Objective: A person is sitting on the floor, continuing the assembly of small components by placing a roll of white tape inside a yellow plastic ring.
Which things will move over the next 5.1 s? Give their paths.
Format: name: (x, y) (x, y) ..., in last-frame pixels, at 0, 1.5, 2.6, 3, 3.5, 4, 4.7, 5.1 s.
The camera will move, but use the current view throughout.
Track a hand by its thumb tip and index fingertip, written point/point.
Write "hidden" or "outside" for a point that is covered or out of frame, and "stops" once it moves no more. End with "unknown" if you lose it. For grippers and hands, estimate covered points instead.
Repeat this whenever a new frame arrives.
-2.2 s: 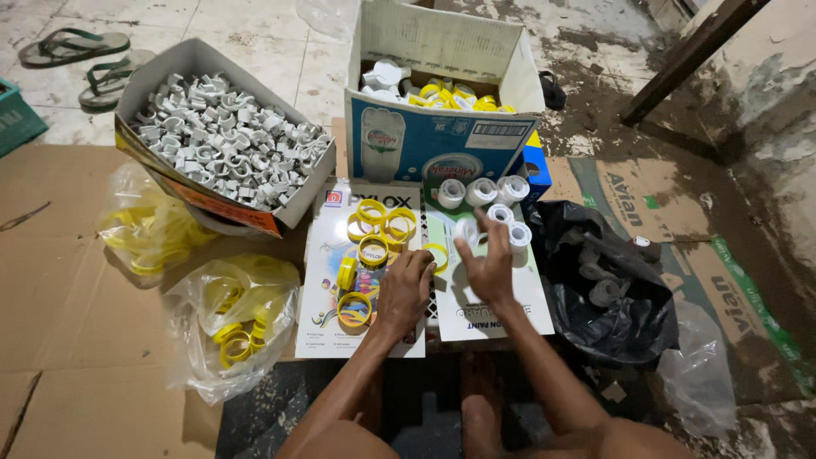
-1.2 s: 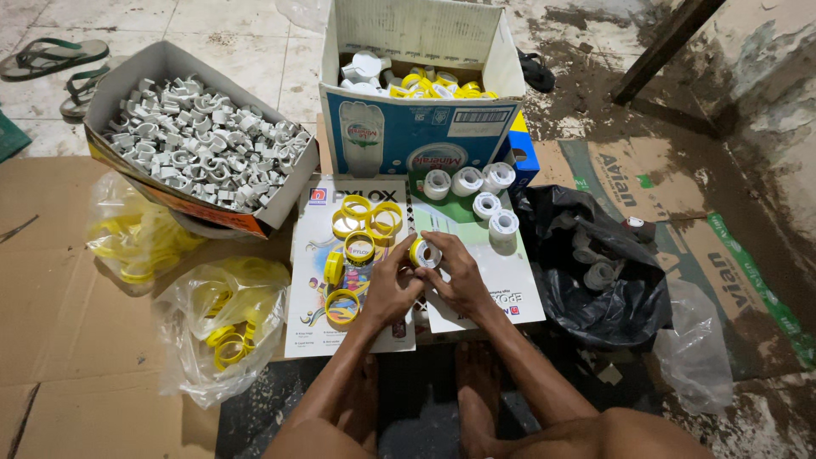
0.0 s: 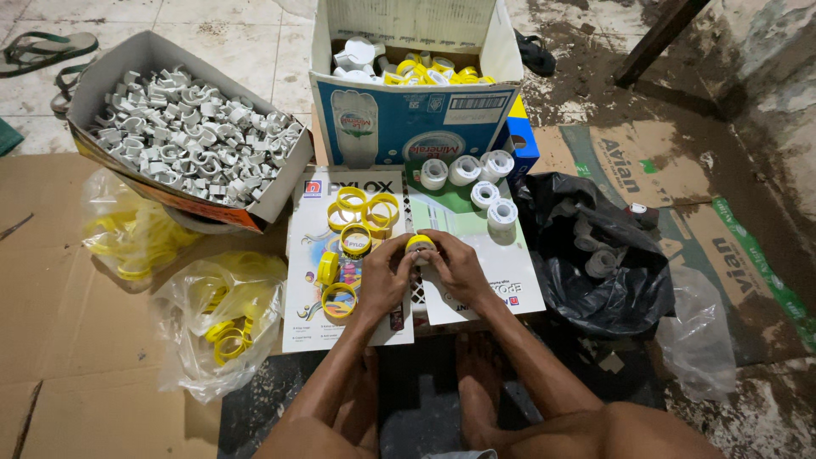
white tape roll: (433, 171) (433, 171) (433, 171) (433, 171) (431, 171) (424, 216) (405, 229) (406, 231)
yellow plastic ring: (383, 208) (383, 208) (401, 226) (394, 225) (400, 230) (403, 235) (393, 230) (397, 231)
left hand: (416, 260)/(415, 241) (415, 259)/(418, 255) (374, 242)/(372, 242) (389, 240)/(392, 240) (388, 242)/(391, 240) (386, 241)/(387, 232) (403, 251)/(391, 228) (405, 252)/(393, 228)
right hand: (427, 253)/(421, 238) (438, 75)/(435, 46) (409, 246)/(405, 243) (415, 242)/(406, 236) (424, 200)/(415, 173) (417, 243)/(415, 222) (410, 256)/(394, 238) (410, 253)/(402, 236)

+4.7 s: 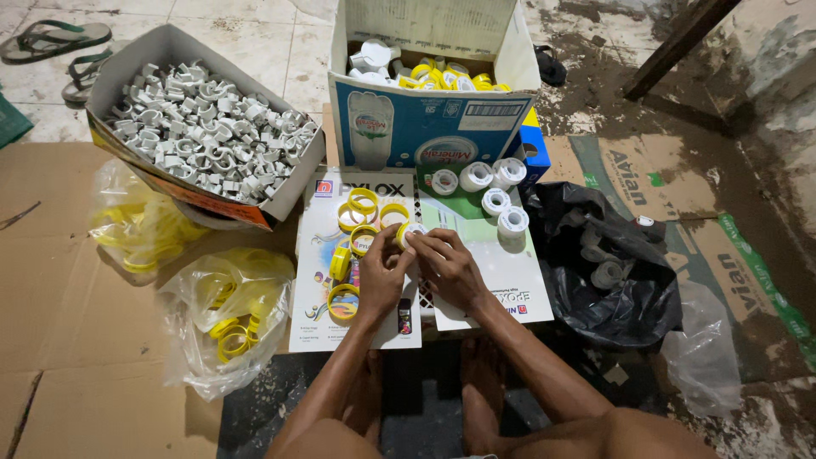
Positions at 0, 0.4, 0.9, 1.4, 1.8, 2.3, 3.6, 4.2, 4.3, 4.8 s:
white tape roll: (414, 235) (417, 236) (426, 251) (426, 257) (425, 251) (454, 199) hidden hidden hidden hidden
yellow plastic ring: (404, 236) (408, 236) (425, 242) (424, 246) (415, 246) (445, 198) hidden hidden hidden hidden
white tape roll: (444, 181) (444, 181) (444, 181) (444, 181) (444, 181) (444, 181) (442, 181) (444, 219) (445, 224) (414, 237)
yellow plastic ring: (394, 217) (394, 217) (394, 217) (394, 217) (394, 217) (394, 217) (394, 217) (408, 238) (412, 238) (401, 240)
left hand: (413, 257)/(401, 233) (415, 258)/(404, 234) (423, 264)/(421, 242) (424, 265)/(421, 249) (418, 258)/(409, 243) (417, 258)/(421, 256) (415, 261)/(408, 240) (417, 264)/(415, 254) (414, 266)/(414, 250) (391, 257)/(389, 237)
right hand: (421, 262)/(407, 244) (422, 259)/(415, 242) (432, 249)/(427, 237) (428, 253)/(426, 243) (424, 273)/(421, 231) (440, 217)/(458, 188) (443, 193)/(442, 174) (433, 233)/(440, 227) (437, 238)/(445, 233) (411, 258)/(414, 232)

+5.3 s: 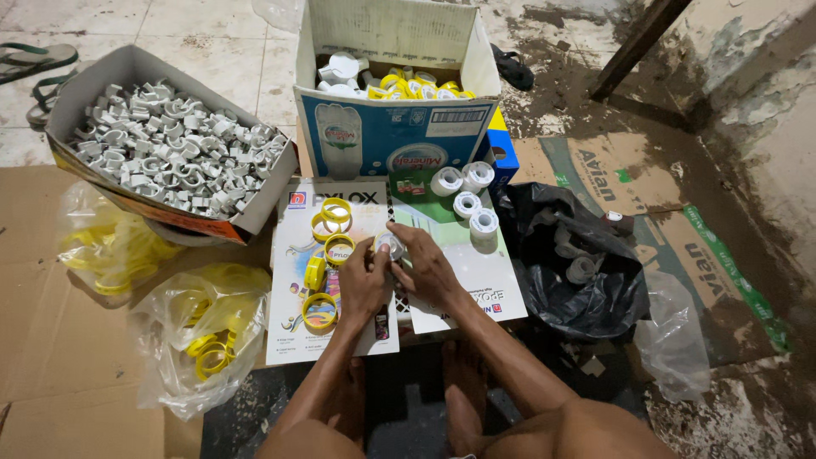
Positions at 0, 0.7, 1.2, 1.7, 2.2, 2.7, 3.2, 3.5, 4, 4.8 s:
white tape roll: (388, 247) (399, 257) (394, 252) (437, 133) (455, 79) (456, 93) stops
yellow plastic ring: (377, 249) (395, 247) (383, 251) (424, 138) (444, 79) (447, 91) stops
white tape roll: (483, 222) (483, 222) (483, 222) (483, 222) (483, 222) (483, 222) (483, 223) (454, 237) (408, 259) (405, 253)
yellow plastic ring: (339, 250) (339, 250) (339, 250) (339, 250) (342, 246) (357, 247) (382, 260) (387, 260) (395, 257) (395, 247)
left hand: (388, 254)/(381, 248) (394, 262)/(395, 251) (389, 255)/(386, 248) (390, 259)/(397, 262) (370, 265)/(357, 240) (367, 266)/(354, 242) (395, 273)/(379, 248) (401, 277)/(382, 246) (399, 291)/(397, 244) (383, 257)/(393, 271)
right hand: (391, 267)/(390, 229) (398, 255)/(392, 246) (390, 277)/(388, 235) (419, 155)/(446, 131) (443, 95)/(468, 86) (459, 108)/(470, 105) (466, 242)/(490, 216) (437, 255)/(460, 228) (394, 282)/(409, 249) (396, 277)/(410, 244)

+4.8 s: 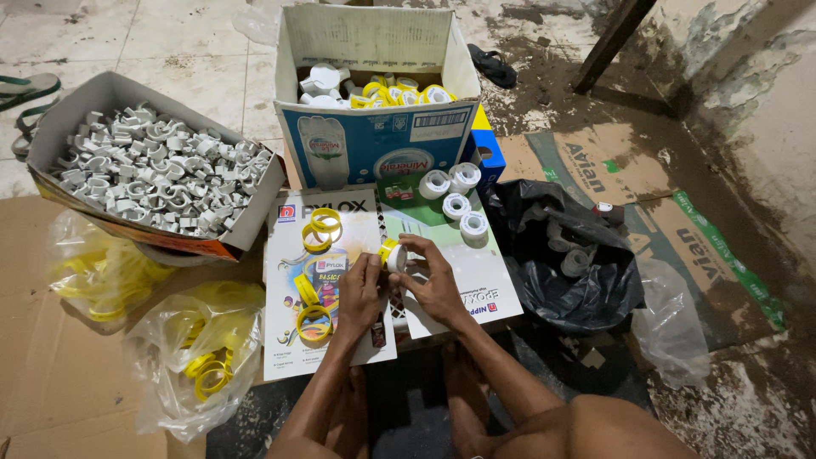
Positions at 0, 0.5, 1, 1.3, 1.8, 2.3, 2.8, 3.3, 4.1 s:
white tape roll: (396, 256) (401, 259) (398, 268) (400, 271) (396, 271) (398, 265) (429, 84) (419, 89) (419, 89)
yellow plastic ring: (386, 251) (389, 258) (395, 258) (396, 261) (395, 262) (388, 266) (421, 79) (409, 86) (409, 86)
left hand: (375, 262)/(386, 275) (403, 273)/(391, 257) (397, 275)/(394, 261) (400, 278)/(398, 267) (397, 277)/(394, 267) (379, 263)/(384, 255) (384, 266)/(390, 262) (390, 270)/(394, 267) (323, 292)/(272, 281)
right hand: (389, 281)/(401, 247) (397, 279)/(408, 244) (404, 263)/(396, 255) (404, 264)/(400, 265) (402, 266)/(398, 263) (386, 286)/(396, 247) (413, 102)/(434, 73) (431, 121)/(436, 106) (462, 240)/(471, 217)

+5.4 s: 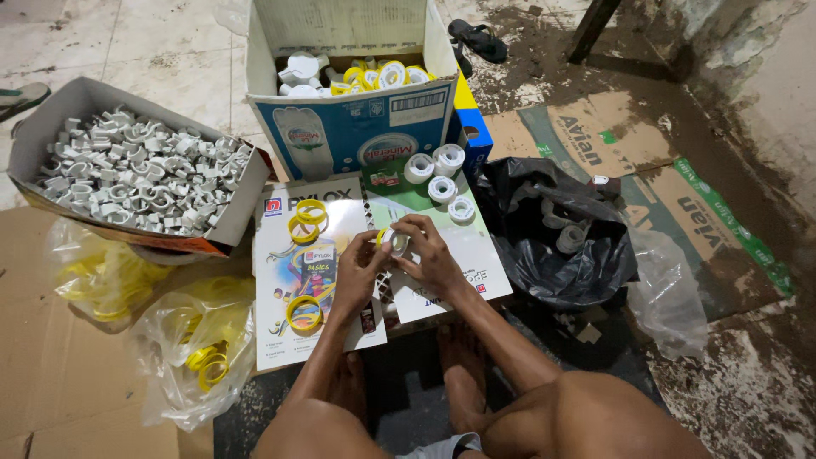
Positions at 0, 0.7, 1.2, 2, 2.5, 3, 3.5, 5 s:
white tape roll: (398, 241) (392, 247) (393, 251) (394, 212) (418, 53) hidden hidden hidden
yellow plastic ring: (384, 238) (389, 237) (390, 240) (386, 216) (410, 56) (428, 77) stops
white tape roll: (460, 210) (460, 210) (460, 210) (460, 210) (460, 210) (457, 212) (454, 214) (397, 252)
yellow plastic ring: (303, 314) (303, 314) (303, 314) (303, 314) (303, 314) (301, 310) (365, 258) (384, 255)
left hand: (391, 252)/(386, 239) (390, 254)/(385, 238) (392, 255)/(389, 245) (381, 246)/(382, 239) (378, 291)/(376, 278) (320, 330)/(302, 298) (363, 259)/(371, 250) (395, 280)/(385, 246)
right hand: (391, 264)/(393, 231) (398, 249)/(395, 234) (399, 250)/(398, 244) (385, 231)/(403, 206) (402, 67)/(432, 44) (418, 200)/(422, 190) (443, 231)/(465, 206) (390, 270)/(390, 242)

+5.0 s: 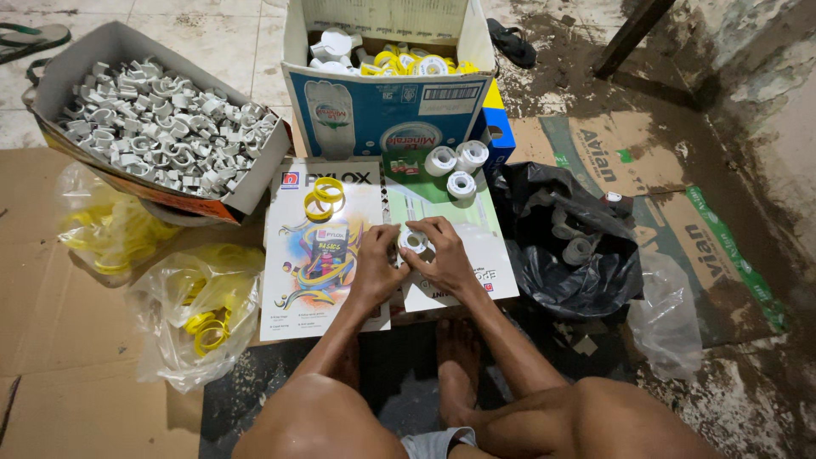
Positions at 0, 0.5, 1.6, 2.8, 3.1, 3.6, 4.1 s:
yellow plastic ring: (399, 240) (405, 235) (417, 233) (447, 64) stops
white tape roll: (462, 185) (462, 185) (462, 185) (462, 185) (462, 185) (460, 182) (429, 217)
left hand: (406, 266)/(400, 232) (412, 262)/(403, 226) (400, 245)/(396, 235) (394, 242)/(399, 240) (393, 242)/(398, 238) (370, 224)/(343, 206) (355, 199)/(345, 180)
right hand: (405, 256)/(408, 228) (417, 242)/(418, 220) (403, 265)/(410, 225) (438, 86)/(457, 65) (461, 181)/(473, 182) (444, 199)/(475, 183) (417, 234)/(439, 209)

